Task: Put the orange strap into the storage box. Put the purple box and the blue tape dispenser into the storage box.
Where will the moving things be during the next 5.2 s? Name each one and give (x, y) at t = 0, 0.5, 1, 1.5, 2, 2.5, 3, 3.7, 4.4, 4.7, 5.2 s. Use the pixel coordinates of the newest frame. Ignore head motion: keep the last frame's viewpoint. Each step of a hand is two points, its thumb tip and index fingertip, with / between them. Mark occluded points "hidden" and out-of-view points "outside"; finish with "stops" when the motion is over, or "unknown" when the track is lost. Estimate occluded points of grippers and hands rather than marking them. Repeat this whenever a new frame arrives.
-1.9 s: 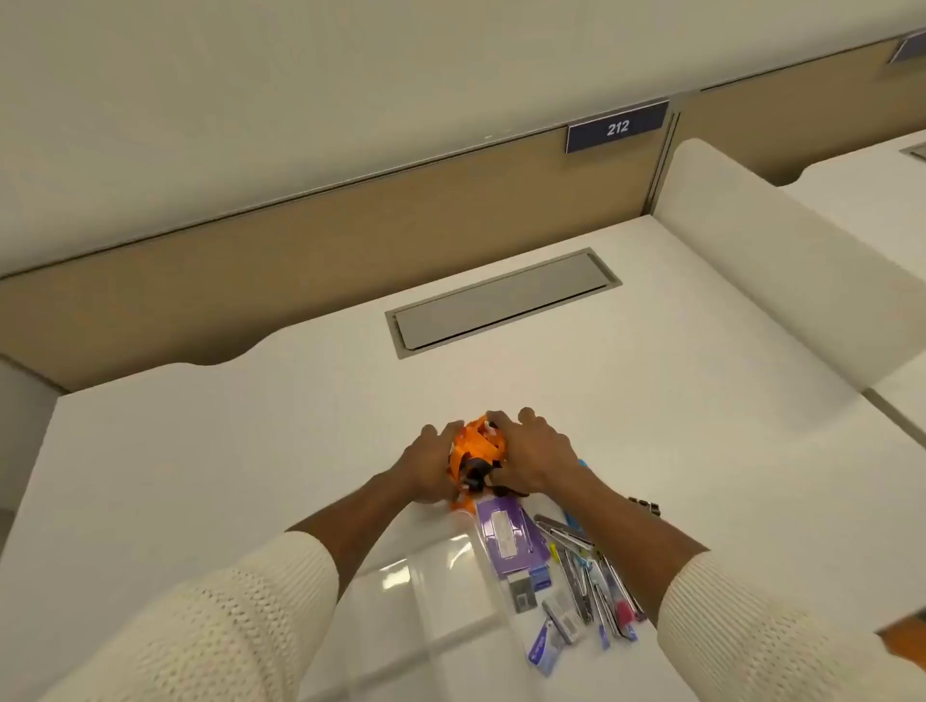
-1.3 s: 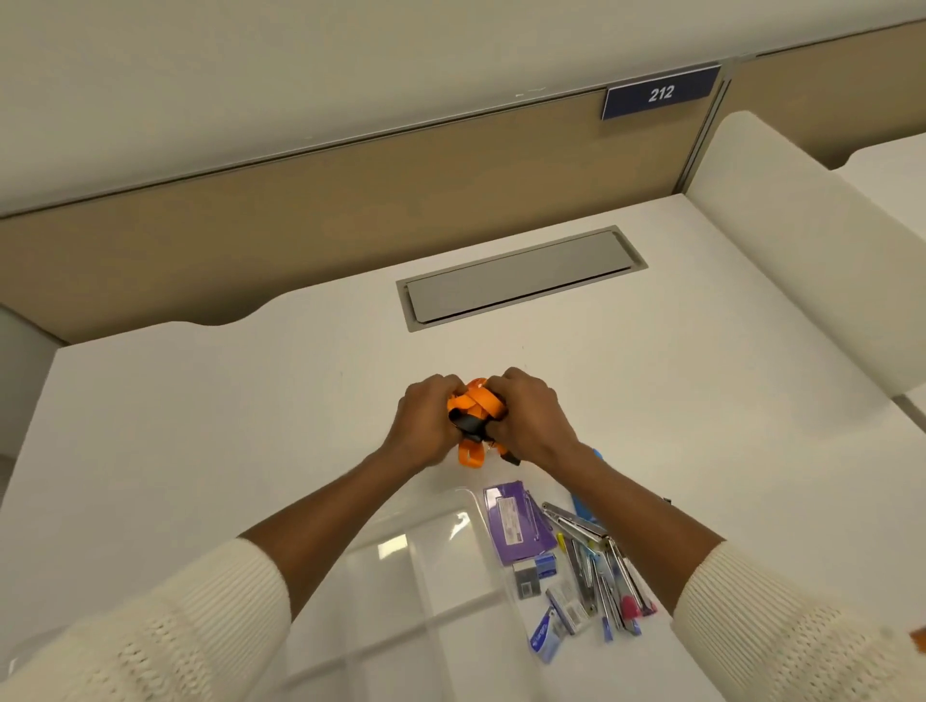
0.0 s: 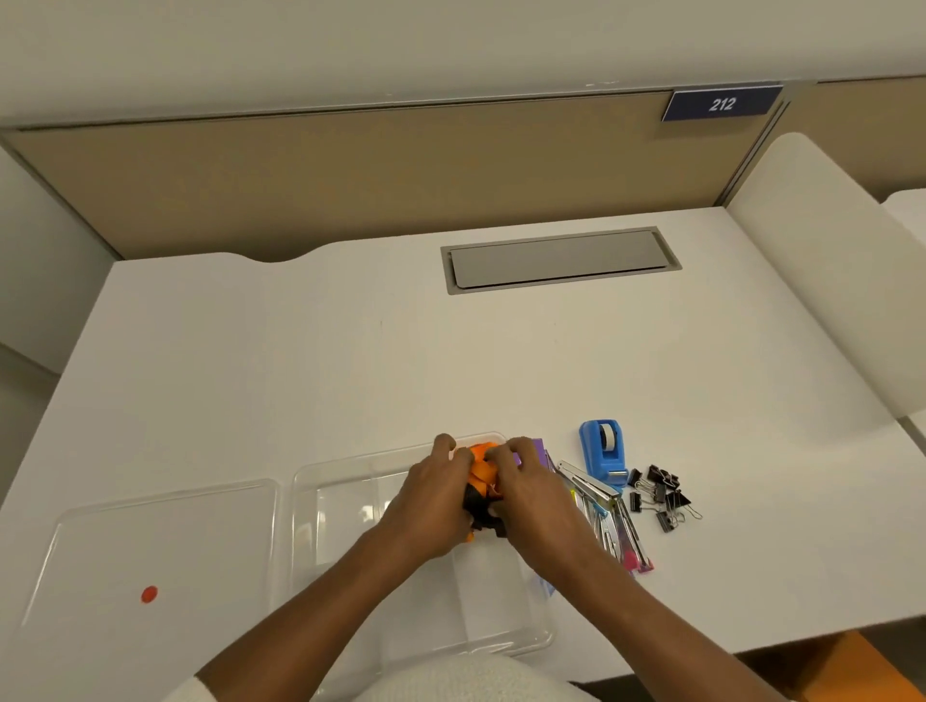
purple box: (538, 453) (538, 453) (538, 453) (538, 453) (538, 453) (558, 482) (565, 479) (573, 418) (428, 512) stops
blue tape dispenser: (605, 450) (605, 450) (605, 450) (605, 450) (605, 450) (601, 439) (601, 435) (633, 406) (511, 470) (516, 547) (486, 577)
left hand: (464, 513)/(472, 468) (477, 499)/(477, 485) (468, 517)/(474, 472) (480, 501)/(473, 492) (558, 458)/(535, 426) (554, 505)/(551, 434) (561, 502)/(555, 432) (567, 453)/(559, 383) (446, 542)/(440, 459) (445, 537)/(435, 471) (438, 546)/(430, 486)
right hand: (498, 506)/(486, 460) (486, 506)/(475, 492) (504, 508)/(478, 476) (493, 505)/(477, 490) (605, 457)/(638, 423) (587, 452)/(624, 418) (589, 445)/(620, 414) (626, 416)/(649, 386) (500, 476)/(520, 433) (495, 557)/(513, 510) (470, 583)/(490, 534)

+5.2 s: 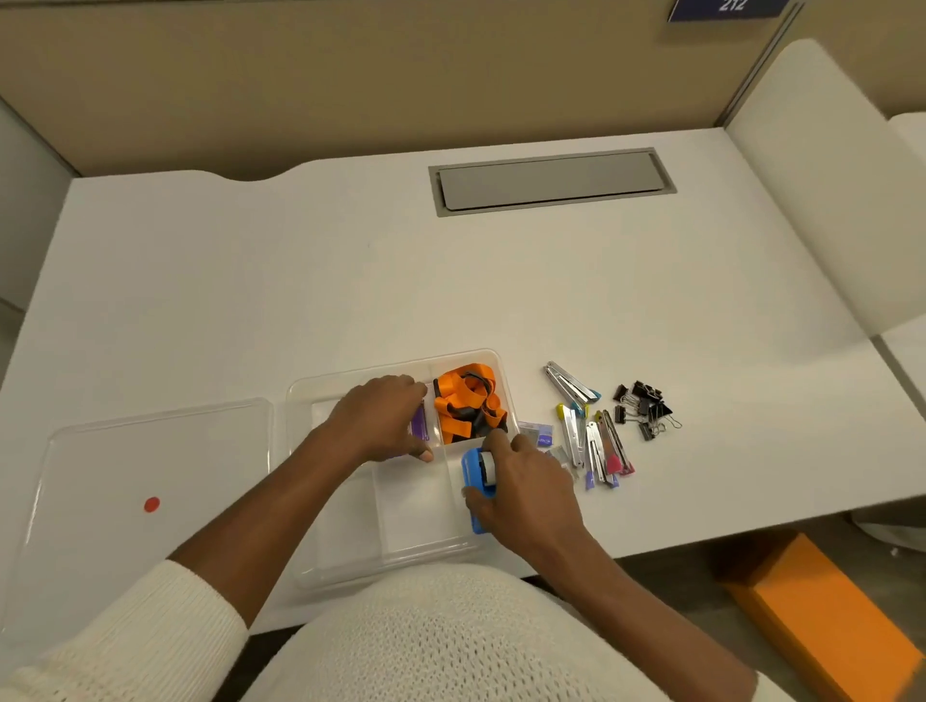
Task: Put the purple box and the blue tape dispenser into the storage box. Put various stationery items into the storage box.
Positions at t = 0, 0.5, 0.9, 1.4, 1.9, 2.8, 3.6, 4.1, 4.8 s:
purple box: (420, 420) (409, 418) (401, 417) stops
silver stapler with blue tip: (572, 384) (572, 384) (572, 384) (591, 398) (582, 376) (596, 455) (431, 447) (444, 476) hidden
silver stapler with yellow tip: (570, 433) (570, 433) (570, 433) (570, 433) (570, 433) (577, 457) (422, 478) hidden hidden
pink and purple tipped staplers: (606, 446) (606, 446) (606, 446) (605, 437) (608, 437) (663, 443) (530, 455) (485, 466) (401, 478)
left hand: (433, 453)/(423, 400) (449, 439)/(430, 404) (549, 402)/(530, 371) (559, 397)/(589, 379) (559, 380)/(570, 364) (594, 428)/(611, 433) (448, 473)/(416, 458) (432, 496)/(412, 456) (297, 473)/(272, 470)
right hand: (464, 481)/(483, 439) (473, 478)/(484, 443) (608, 433)/(630, 417) (588, 459)/(615, 413) (597, 466)/(625, 424) (660, 458)/(675, 421) (538, 451)/(526, 409) (482, 482)/(474, 437) (383, 499)/(399, 448)

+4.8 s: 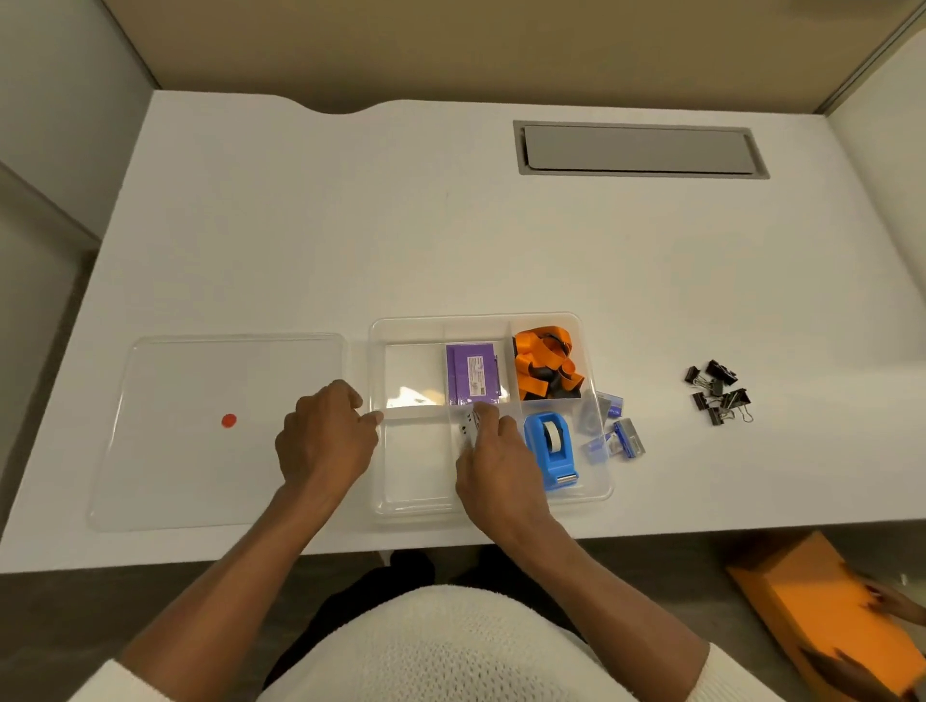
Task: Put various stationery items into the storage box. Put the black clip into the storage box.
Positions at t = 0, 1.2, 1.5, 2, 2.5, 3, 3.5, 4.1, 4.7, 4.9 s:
pink and purple tipped staplers: (472, 428) (471, 468) stops
bunch of black binder clips: (709, 379) (709, 379) (709, 379) (709, 379) (712, 389) (707, 392) (711, 391) (711, 397) (706, 358) (673, 335)
left hand: (378, 408)/(353, 403) (372, 426)/(353, 428) (463, 389)/(435, 378) (691, 375)/(709, 341) (701, 399)/(755, 381) (699, 384)/(714, 378) (702, 387)/(716, 379) (703, 395)/(723, 393) (731, 363)/(720, 355) (699, 337)/(688, 328)
right hand: (460, 444)/(479, 397) (484, 467)/(488, 451) (590, 424)/(602, 413) (687, 405)/(770, 399) (714, 410)/(745, 396) (733, 420)/(751, 409) (732, 417)/(748, 405) (726, 414)/(744, 401) (734, 403)/(741, 396) (726, 392)/(730, 381)

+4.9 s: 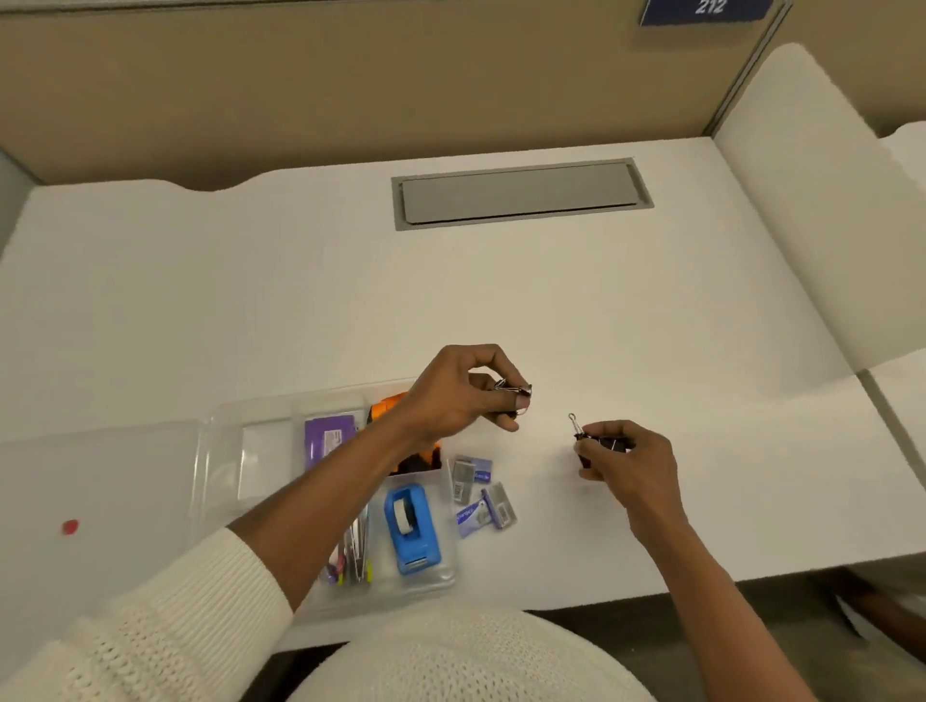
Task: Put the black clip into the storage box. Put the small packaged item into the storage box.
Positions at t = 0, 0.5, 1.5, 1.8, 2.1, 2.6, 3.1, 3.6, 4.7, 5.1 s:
bunch of black binder clips: (512, 395) (216, 522) (270, 473) (253, 463) stops
bunch of black binder clips: (600, 444) (353, 467) (280, 452) (270, 474) stops
small blue-grey staple packs: (470, 475) (470, 475) (470, 475) (470, 475) (470, 475) (470, 475) (477, 476) (484, 478) (241, 573) (257, 562)
small blue-grey staple packs: (486, 511) (486, 511) (486, 511) (486, 511) (485, 512) (482, 514) (488, 507) (493, 511) (365, 464) (325, 529)
left hand: (523, 401)/(514, 390) (224, 528)/(209, 512) (216, 491)/(231, 469) (208, 474)/(215, 455) (293, 472)/(294, 456) (465, 457)/(470, 435) (465, 482)/(492, 435) (483, 496)/(493, 447) (246, 599)/(246, 545) (269, 569)/(263, 549)
right hand: (581, 448)/(584, 436) (314, 499)/(309, 477) (226, 474)/(236, 445) (251, 472)/(248, 454) (355, 464)/(360, 452) (453, 541)/(482, 494) (463, 527)/(501, 487) (470, 524)/(502, 490) (344, 482)/(353, 452) (306, 550)/(314, 517)

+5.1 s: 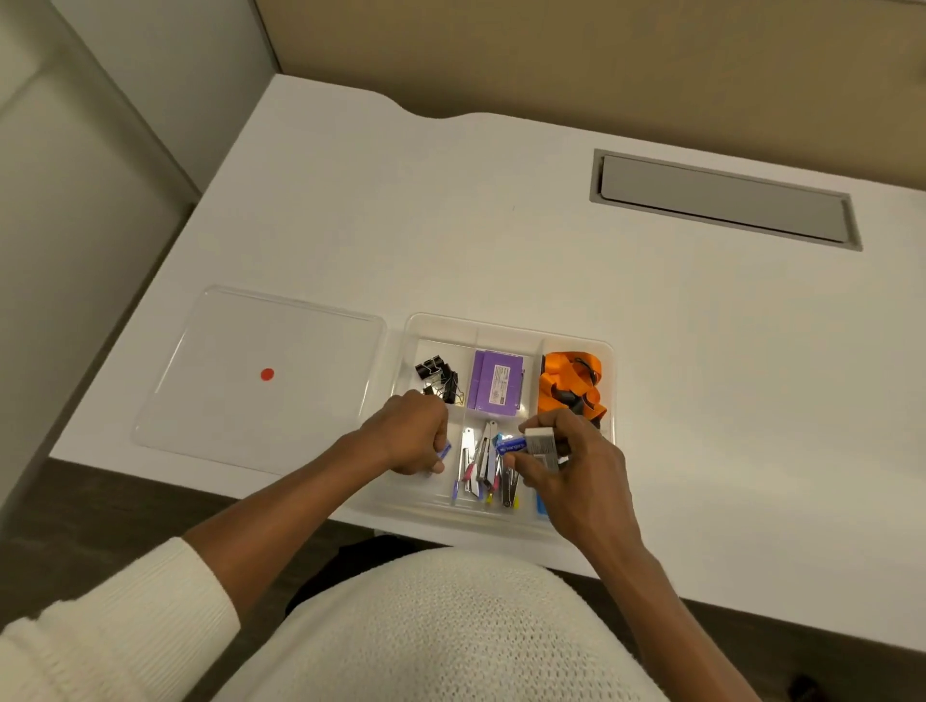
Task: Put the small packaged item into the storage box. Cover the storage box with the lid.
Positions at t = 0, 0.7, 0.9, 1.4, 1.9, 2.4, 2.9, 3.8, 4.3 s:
small blue-grey staple packs: (528, 444) (486, 459) (461, 458) (418, 441) (404, 465) stops
clear lid with red dot: (268, 375) (268, 375) (268, 375) (268, 375) (268, 375) (268, 375) (269, 373) (281, 334) (486, 392)
left hand: (440, 463)/(435, 445) (420, 450)/(439, 434) (403, 407)/(394, 399) (384, 430)/(378, 433) (385, 431)/(371, 437) (325, 416)/(305, 429) (208, 378)/(168, 374) (191, 313)/(145, 319) (416, 402)/(369, 365)
right hand: (509, 456)/(526, 431) (467, 475)/(482, 445) (443, 475)/(458, 435) (413, 443)/(427, 412) (434, 450)/(439, 436) (379, 468)/(384, 463) (288, 442)/(336, 381) (265, 383)/(332, 325) (509, 419)/(569, 382)

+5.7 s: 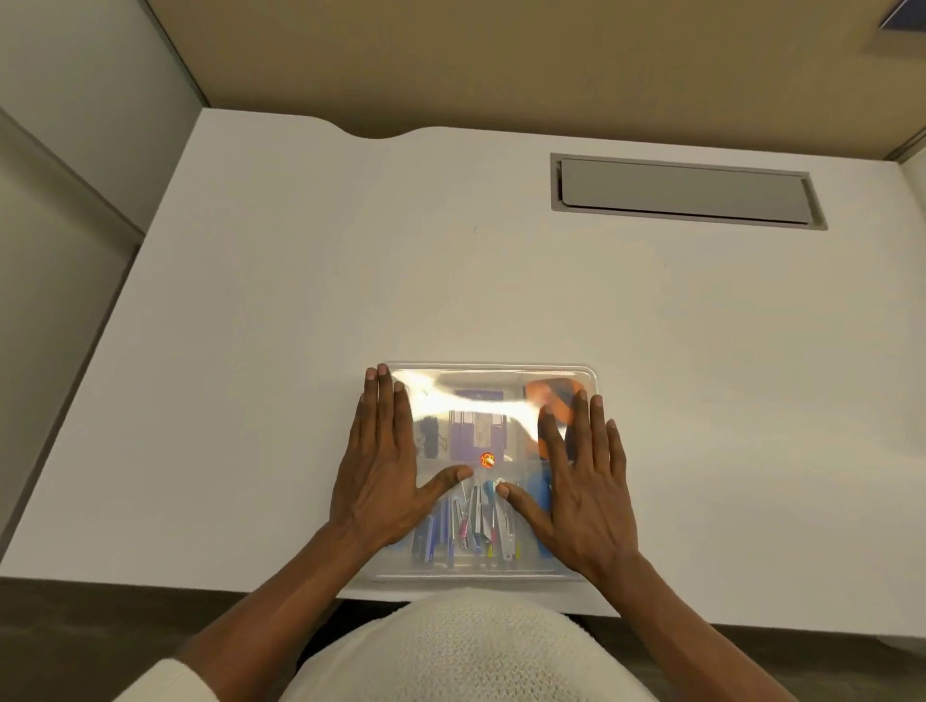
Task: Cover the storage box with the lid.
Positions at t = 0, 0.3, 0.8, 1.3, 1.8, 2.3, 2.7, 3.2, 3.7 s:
left hand: (465, 465)/(397, 383) (463, 463)/(396, 382) (466, 456)/(404, 373) (466, 456)/(404, 373) (468, 455)/(410, 371) (471, 455)/(426, 365) (466, 455)/(421, 382) (459, 528)/(400, 428) (462, 529)/(413, 429)
right hand: (505, 483)/(553, 406) (504, 481)/(553, 405) (503, 479)/(557, 406) (501, 453)/(555, 372) (499, 449)/(549, 369) (503, 442)/(531, 373) (500, 447)/(533, 382) (513, 520)/(548, 446) (508, 519)/(548, 442)

